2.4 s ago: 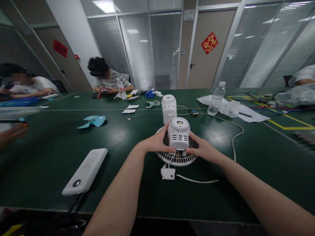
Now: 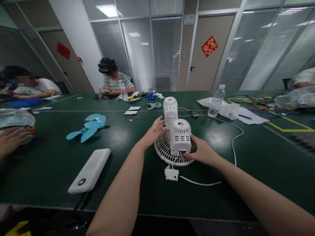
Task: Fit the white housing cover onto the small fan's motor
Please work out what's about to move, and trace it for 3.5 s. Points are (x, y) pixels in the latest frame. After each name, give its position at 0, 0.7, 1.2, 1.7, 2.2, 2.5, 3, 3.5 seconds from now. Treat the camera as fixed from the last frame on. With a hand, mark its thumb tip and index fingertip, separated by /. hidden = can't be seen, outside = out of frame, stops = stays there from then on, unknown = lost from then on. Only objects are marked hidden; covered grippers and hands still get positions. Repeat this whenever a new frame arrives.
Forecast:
left hand: (164, 126)/(162, 116) (168, 134)/(169, 130) stops
right hand: (184, 154)/(185, 134) (186, 155)/(183, 134) (186, 153)/(189, 127) (185, 152)/(186, 130) (185, 152)/(186, 132) (186, 154)/(186, 133) (186, 151)/(191, 123) (186, 157)/(187, 126)

